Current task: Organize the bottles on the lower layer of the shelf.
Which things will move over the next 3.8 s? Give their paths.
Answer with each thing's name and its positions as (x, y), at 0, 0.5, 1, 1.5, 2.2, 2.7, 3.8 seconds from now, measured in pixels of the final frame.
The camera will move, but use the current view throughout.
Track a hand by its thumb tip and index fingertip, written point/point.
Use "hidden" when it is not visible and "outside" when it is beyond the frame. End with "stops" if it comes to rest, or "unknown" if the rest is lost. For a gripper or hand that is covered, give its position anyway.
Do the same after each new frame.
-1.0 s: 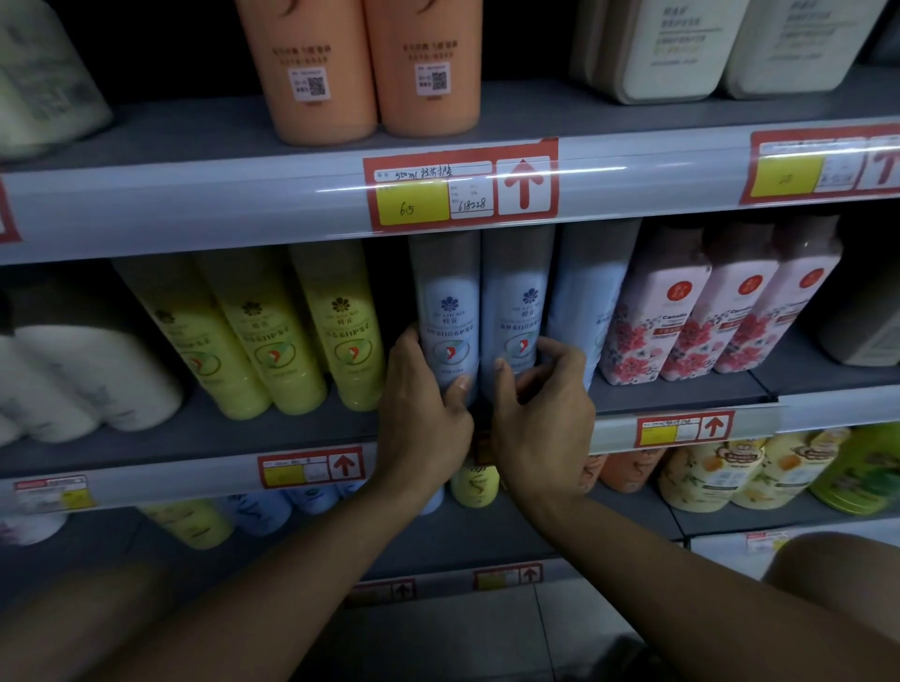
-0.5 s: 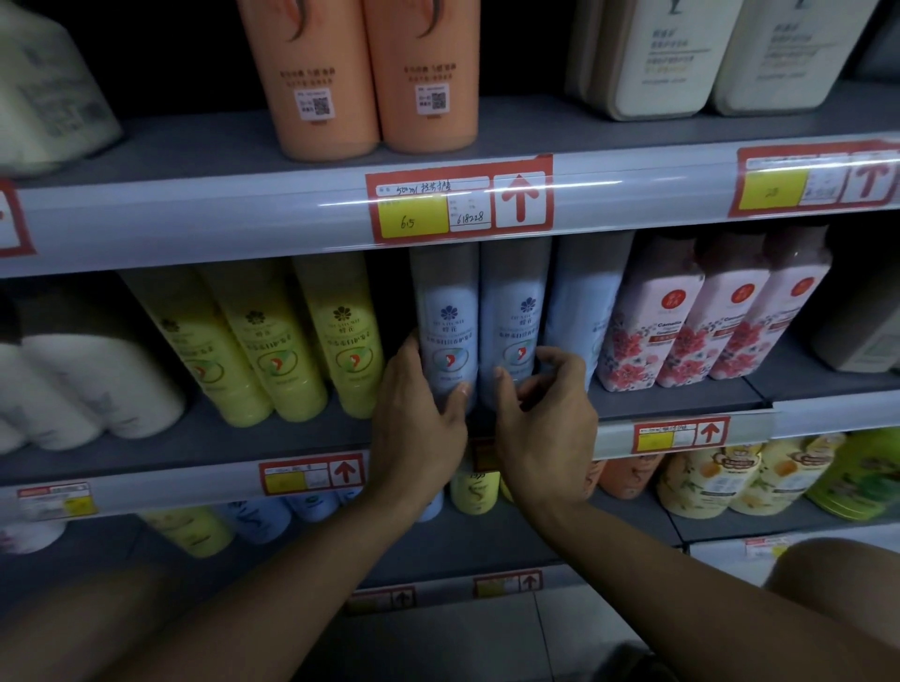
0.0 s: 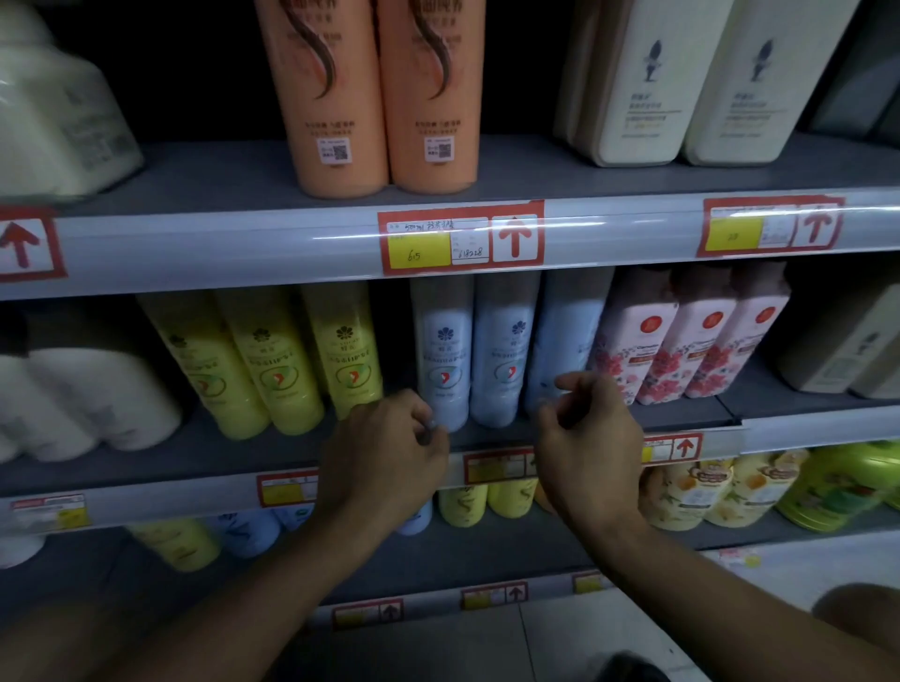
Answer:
light blue shampoo bottle: (568, 335) (568, 335) (568, 335) (586, 343) stops
pink floral bottle: (738, 330) (738, 330) (738, 330) (738, 330) (775, 329) (777, 328) (768, 327)
left hand: (441, 421)/(429, 424) (548, 430)/(541, 421) (578, 347)/(561, 320) (608, 299)/(557, 323) (586, 314)/(569, 302) (687, 470)/(698, 427) (675, 374)/(619, 336)
right hand: (542, 396)/(558, 379) (680, 318)/(700, 309) (798, 332)/(828, 308) (758, 332)/(772, 305) (717, 354)/(740, 324) (719, 351)/(746, 319) (699, 374)/(699, 337)

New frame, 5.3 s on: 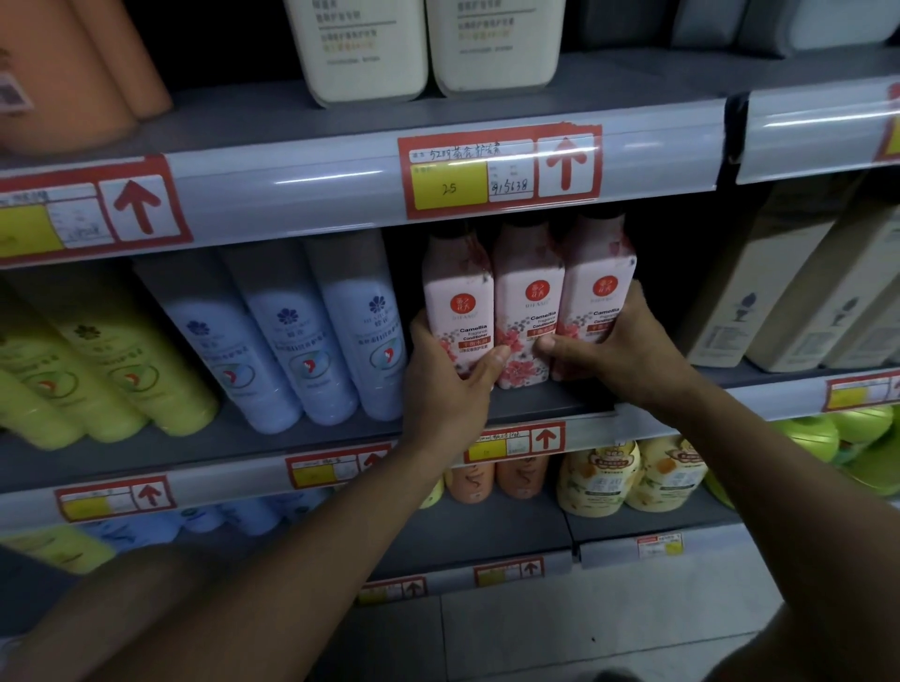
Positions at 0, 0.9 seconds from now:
left hand: (500, 353)/(452, 321) (414, 406)/(421, 389)
right hand: (536, 348)/(577, 295) (546, 345)/(579, 352)

